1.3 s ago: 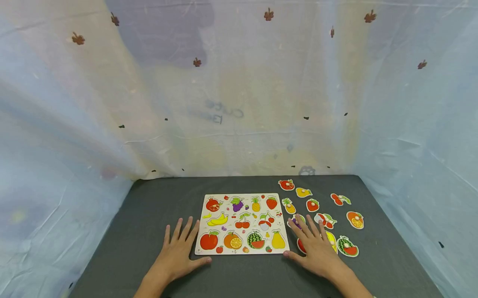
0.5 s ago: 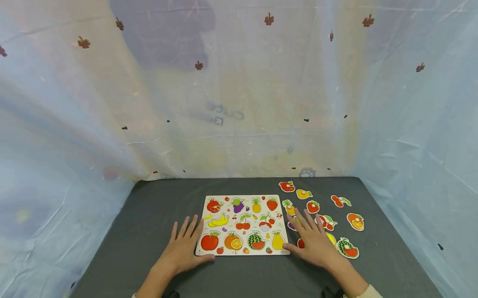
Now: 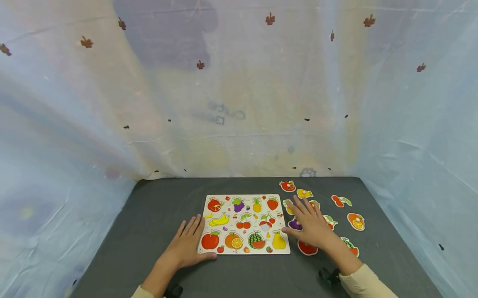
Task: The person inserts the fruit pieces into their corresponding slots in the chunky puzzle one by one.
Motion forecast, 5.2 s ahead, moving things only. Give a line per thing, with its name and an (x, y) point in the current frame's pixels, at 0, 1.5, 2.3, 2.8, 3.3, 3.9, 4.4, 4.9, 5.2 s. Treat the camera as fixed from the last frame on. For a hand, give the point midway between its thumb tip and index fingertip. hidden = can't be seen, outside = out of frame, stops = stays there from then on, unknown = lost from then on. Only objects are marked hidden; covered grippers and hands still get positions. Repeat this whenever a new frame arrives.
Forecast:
red pomegranate puzzle piece: (288, 186) (288, 186) (286, 186) (284, 185) (273, 188) (254, 193) (243, 195) (231, 199) (227, 200)
right hand: (282, 216) (283, 187) (285, 186) (283, 187) (271, 191) (253, 196) (241, 198) (229, 202) (224, 203)

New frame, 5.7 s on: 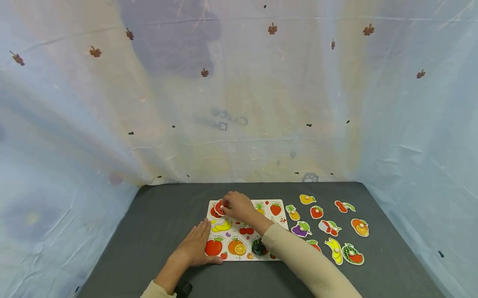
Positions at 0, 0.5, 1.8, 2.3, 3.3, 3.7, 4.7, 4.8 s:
right hand: (219, 209) (215, 210) (213, 211) (214, 211) (233, 214) (242, 217) (278, 225) (282, 226)

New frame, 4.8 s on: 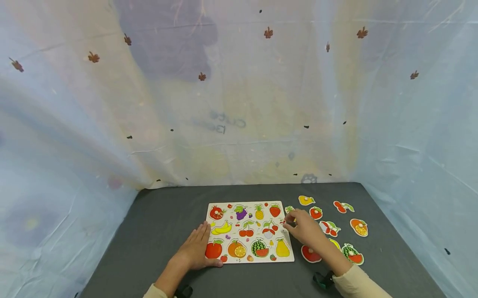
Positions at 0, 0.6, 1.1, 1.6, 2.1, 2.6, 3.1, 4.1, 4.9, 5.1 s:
purple grapes puzzle piece: (301, 230) (301, 230) (300, 230) (299, 230) (294, 225) (277, 220) (262, 216) (244, 213) stops
right hand: (282, 227) (297, 229) (299, 234) (299, 234) (293, 228) (276, 223) (259, 218) (242, 214) (238, 214) (238, 214)

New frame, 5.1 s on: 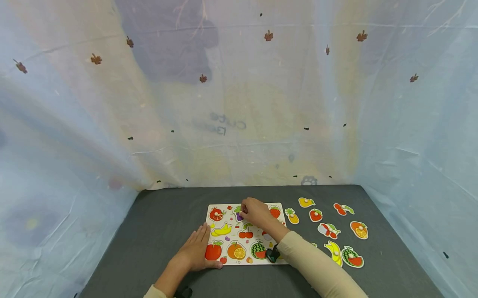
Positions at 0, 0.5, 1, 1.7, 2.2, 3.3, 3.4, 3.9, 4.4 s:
right hand: (238, 215) (237, 216) (237, 216) (240, 216) (248, 217) (277, 215) (279, 215) (287, 216) (289, 218)

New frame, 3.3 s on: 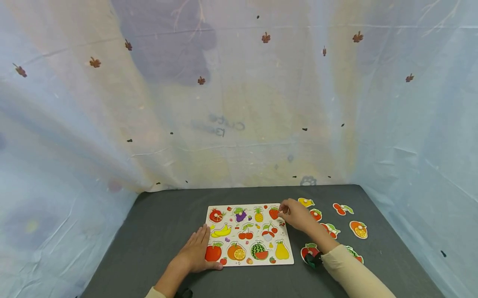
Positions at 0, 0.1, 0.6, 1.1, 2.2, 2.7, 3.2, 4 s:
yellow pineapple puzzle piece: (291, 216) (291, 216) (291, 216) (291, 217) (286, 213) (275, 214) (267, 214) (260, 215)
right hand: (276, 216) (279, 216) (286, 217) (289, 219) (283, 214) (271, 215) (264, 216) (256, 216)

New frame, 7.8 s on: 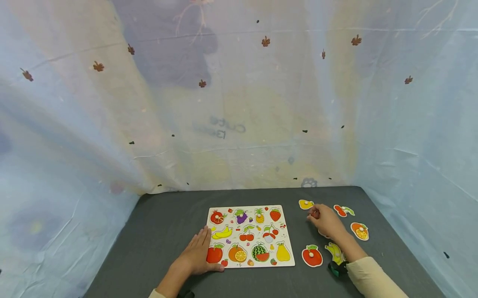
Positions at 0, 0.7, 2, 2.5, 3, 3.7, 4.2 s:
red strawberry puzzle piece: (315, 215) (316, 217) (309, 216) (298, 216) (289, 216) (277, 215) (276, 214)
right hand: (307, 219) (315, 217) (308, 218) (297, 217) (287, 217) (277, 215) (275, 214)

